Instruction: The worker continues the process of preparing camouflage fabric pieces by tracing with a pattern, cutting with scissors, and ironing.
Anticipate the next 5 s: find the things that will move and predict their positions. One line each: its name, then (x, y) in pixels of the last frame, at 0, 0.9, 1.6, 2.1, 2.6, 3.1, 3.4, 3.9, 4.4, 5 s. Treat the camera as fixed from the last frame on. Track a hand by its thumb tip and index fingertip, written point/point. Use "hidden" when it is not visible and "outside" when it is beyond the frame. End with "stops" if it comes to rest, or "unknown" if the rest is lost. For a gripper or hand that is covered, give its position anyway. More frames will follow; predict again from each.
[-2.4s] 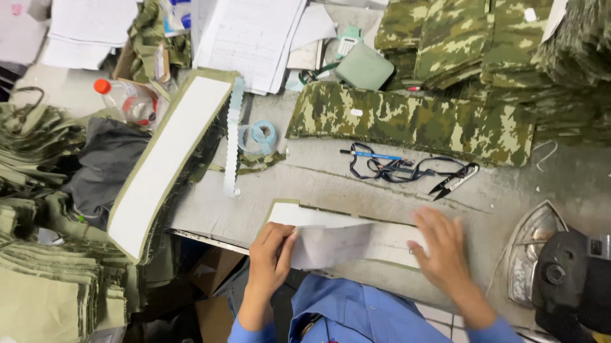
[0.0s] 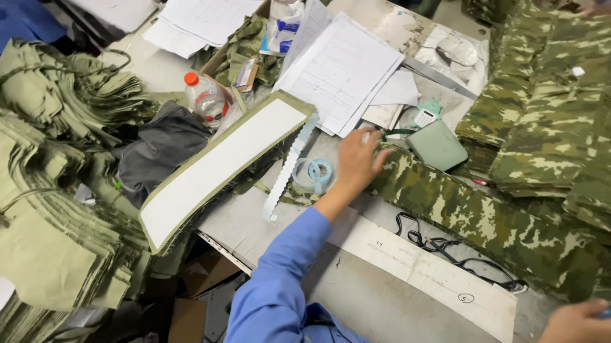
blue pencil: hidden (372, 242) (488, 200) (469, 210) (470, 210) (464, 215) (407, 228) stops
light blue label strip: (289, 167) (340, 240) (275, 160) (287, 176) (287, 176) (287, 176) (306, 223) (369, 266) (381, 276) (263, 174)
camouflage fabric piece with white lining: (482, 227) (466, 211) stops
camouflage fabric piece with white lining: (222, 167) (222, 167) (222, 167) (222, 167) (236, 156) (233, 157) (351, 303) (397, 323) (400, 340) (391, 314)
left hand: (388, 155)/(376, 140) (346, 250)/(350, 243) (274, 162)/(259, 151) (206, 184)/(185, 179) (207, 185)/(186, 179) (218, 180)/(203, 171) outside/(347, 329) (339, 271)/(342, 243) (377, 298)/(356, 268) (258, 158)/(238, 142)

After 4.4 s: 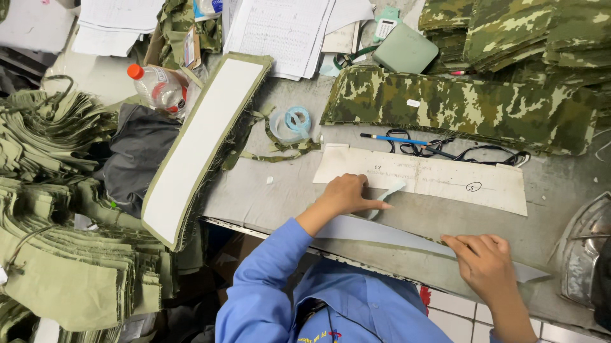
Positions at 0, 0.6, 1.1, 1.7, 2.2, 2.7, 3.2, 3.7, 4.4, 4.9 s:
cream paper pattern: (420, 177) (420, 177) (420, 177) (426, 179) (407, 217) (408, 217) (402, 216) (388, 214) (379, 207) (381, 211)
black thread snips with cord: (518, 159) (518, 159) (518, 159) (518, 159) (518, 159) (518, 159) (510, 165) (352, 163) (333, 164) (335, 167)
light blue label strip: (387, 194) (240, 137) (238, 118) stops
camouflage fabric piece with white lining: (420, 243) (407, 226) (404, 222) (398, 233) stops
left hand: (387, 214)/(361, 197) (226, 119)/(200, 109) (319, 209)/(311, 202) (329, 167)/(322, 168) (309, 199)/(304, 199) (311, 201)/(306, 199) (312, 201)/(311, 200) stops
right hand: (465, 248)/(445, 245) (440, 221)/(430, 219) (485, 222)/(498, 208) (523, 203)/(532, 186) (503, 253)/(504, 240) (508, 249)/(504, 239) (519, 173)/(513, 171) (363, 178)/(371, 167) (339, 184)/(346, 166) (338, 185)/(345, 166)

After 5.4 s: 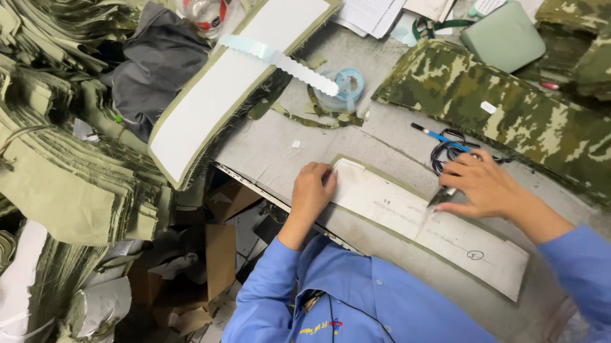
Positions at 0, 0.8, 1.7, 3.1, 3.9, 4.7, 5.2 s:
cream paper pattern: (423, 223) (422, 217) (424, 215) (370, 196) (433, 228) (456, 255) (460, 191)
black thread snips with cord: (442, 195) (525, 223) (573, 202) stops
steam iron: outside outside (604, 323) (424, 196) (497, 279) (593, 283) (593, 283)
camouflage fabric piece with white lining: (416, 242) (416, 242) (416, 242) (416, 242) (416, 242) (416, 242) (421, 221)
left hand: (335, 180)/(334, 175) (484, 231)/(491, 232) (480, 239)/(489, 238) (359, 180)/(352, 175) (368, 189)/(365, 181) (352, 199)/(357, 199) (330, 181)/(314, 163)
right hand: (440, 214)/(448, 193) (507, 241)/(514, 220) outside (405, 196)/(398, 169) (521, 284)/(529, 246) (460, 214)/(456, 203) (453, 166)/(452, 154)

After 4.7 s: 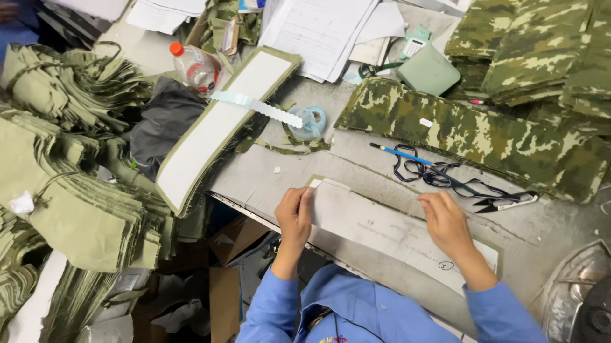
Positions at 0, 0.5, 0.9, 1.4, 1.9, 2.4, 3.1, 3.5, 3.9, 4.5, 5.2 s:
cream paper pattern: (396, 233) (407, 190) (404, 182) stops
blue pencil: (401, 153) (401, 153) (398, 143) (491, 170) outside (495, 174) (337, 133) (404, 111) (451, 118) (449, 126) (449, 123)
light blue label strip: (258, 106) (258, 106) (258, 106) (258, 106) (258, 106) (256, 103) (325, 114) (315, 123) (296, 119) (280, 117) (280, 117)
camouflage fabric piece with white lining: (411, 217) (392, 228) (391, 225) (450, 213) (484, 145) (458, 134) stops
left hand: (311, 199)/(318, 201) (304, 196)/(290, 183) (304, 206)/(312, 206) (392, 195)/(401, 174) (396, 115)/(387, 116) (261, 109)/(260, 120) (328, 152)/(335, 139) (320, 146)/(325, 132) (296, 107)/(282, 96) (208, 130)/(195, 131) (215, 127)/(193, 126)
right hand: (419, 213)/(415, 206) (407, 174)/(406, 165) (403, 157)/(402, 149) (427, 229)/(433, 221) (585, 186)/(609, 206) (524, 155)/(533, 149) (326, 131)/(325, 127) (390, 108)/(396, 114) (461, 105)/(428, 121) (415, 120)/(421, 122) (419, 117)/(424, 120)

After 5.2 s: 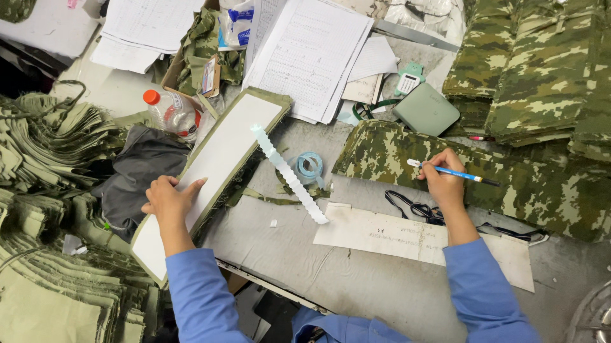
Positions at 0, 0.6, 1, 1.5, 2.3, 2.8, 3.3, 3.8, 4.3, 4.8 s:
cream paper pattern: (421, 242) (421, 242) (421, 242) (439, 259) (421, 305) (421, 308) (410, 305) (400, 298) (399, 297) (408, 302)
blue pencil: (460, 174) (422, 211) stops
black thread snips with cord: (537, 236) (537, 236) (537, 236) (537, 236) (537, 236) (514, 247) (414, 247) (350, 243) (349, 243) (362, 244)
camouflage fabric piece with white lining: (210, 176) (351, 303) (422, 299) (407, 275) stops
left hand: (205, 188)/(179, 189) outside (345, 265)/(334, 250) (324, 230)/(321, 226) (323, 275)/(317, 273) stops
right hand: (429, 169)/(434, 173) outside/(392, 278) (442, 305)/(449, 281) (558, 293)/(561, 280) (523, 342)/(520, 334) (516, 258)/(506, 248) (426, 256)/(414, 247) (348, 258)/(357, 239) (346, 261)/(355, 239) (362, 259)/(368, 236)

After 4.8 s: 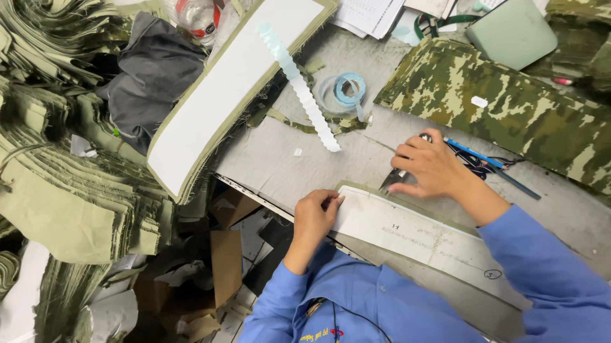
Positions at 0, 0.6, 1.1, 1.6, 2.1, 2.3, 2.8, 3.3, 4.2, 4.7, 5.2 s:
cream paper pattern: (434, 243) (416, 237) (413, 233) (415, 235) (420, 234) (416, 233) (423, 245) (377, 228) (364, 232) (398, 234) (445, 257)
black thread snips with cord: (394, 178) (532, 239) (533, 236) (548, 226) (564, 218) stops
steam iron: outside outside outside outside outside (570, 325) (499, 266) (455, 246) (405, 209) (478, 265) outside
left hand: (341, 205)/(338, 201) (468, 240)/(475, 231) (492, 245)/(498, 245) (498, 254)/(505, 251) (505, 261)/(502, 257) (499, 262)/(498, 257) (420, 230)/(430, 227) (379, 205)/(380, 204) (352, 208)/(339, 202) (340, 215)/(340, 203) (353, 221)/(351, 223)
right hand: (389, 195)/(400, 172) (516, 255)/(532, 234) (518, 254)/(530, 234) (540, 247)/(540, 213) outside (595, 336)/outside (498, 276)/(514, 249) (449, 254)/(462, 232) (392, 227)/(401, 203) (488, 269)/(493, 241) outside

